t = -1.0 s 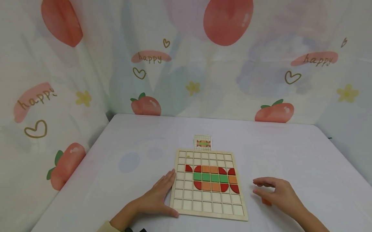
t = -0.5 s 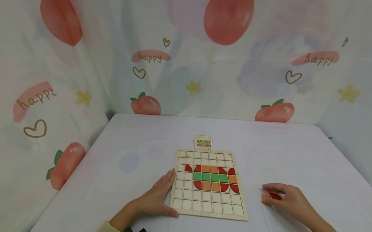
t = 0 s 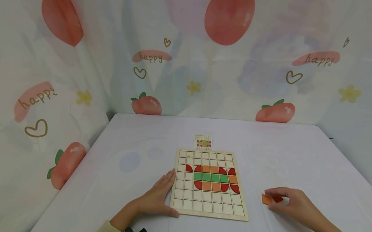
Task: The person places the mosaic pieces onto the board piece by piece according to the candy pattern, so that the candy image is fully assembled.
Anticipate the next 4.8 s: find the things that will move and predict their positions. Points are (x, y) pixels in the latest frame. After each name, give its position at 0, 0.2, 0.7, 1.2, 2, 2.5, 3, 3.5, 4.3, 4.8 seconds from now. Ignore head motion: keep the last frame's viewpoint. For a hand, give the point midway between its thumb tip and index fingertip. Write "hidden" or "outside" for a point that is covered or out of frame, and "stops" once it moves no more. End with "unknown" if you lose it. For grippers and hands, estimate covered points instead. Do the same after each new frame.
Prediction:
orange square mosaic tile: (267, 200) (268, 200) (267, 200) (266, 199) (256, 193) (245, 187) (234, 182) (225, 181) (203, 176) (192, 176)
right hand: (271, 199) (271, 200) (272, 199) (271, 199) (262, 192) (251, 187) (240, 182) (230, 180) (209, 175) (199, 176)

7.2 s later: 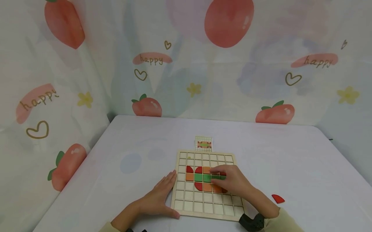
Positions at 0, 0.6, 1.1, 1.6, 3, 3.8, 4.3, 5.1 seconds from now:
red quarter-circle mosaic tile: (278, 198) (278, 198) (278, 198) (278, 198) (263, 184) (260, 189) (260, 190) (240, 182)
right hand: (217, 176) (239, 180) (256, 186) (273, 189) (261, 185) (263, 189) (261, 188) (243, 181)

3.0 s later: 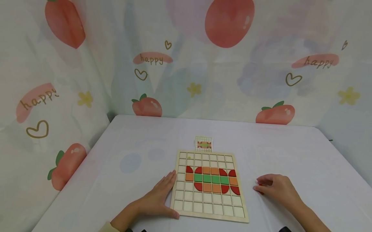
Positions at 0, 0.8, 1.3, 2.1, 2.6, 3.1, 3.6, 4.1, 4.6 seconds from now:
red quarter-circle mosaic tile: (263, 184) (260, 189) (260, 190) (240, 183) (227, 175) (213, 176) (199, 183) (193, 185) (191, 184)
right hand: (261, 185) (262, 189) (261, 189) (243, 181) (229, 175) (216, 176) (203, 181) (196, 185) (194, 183)

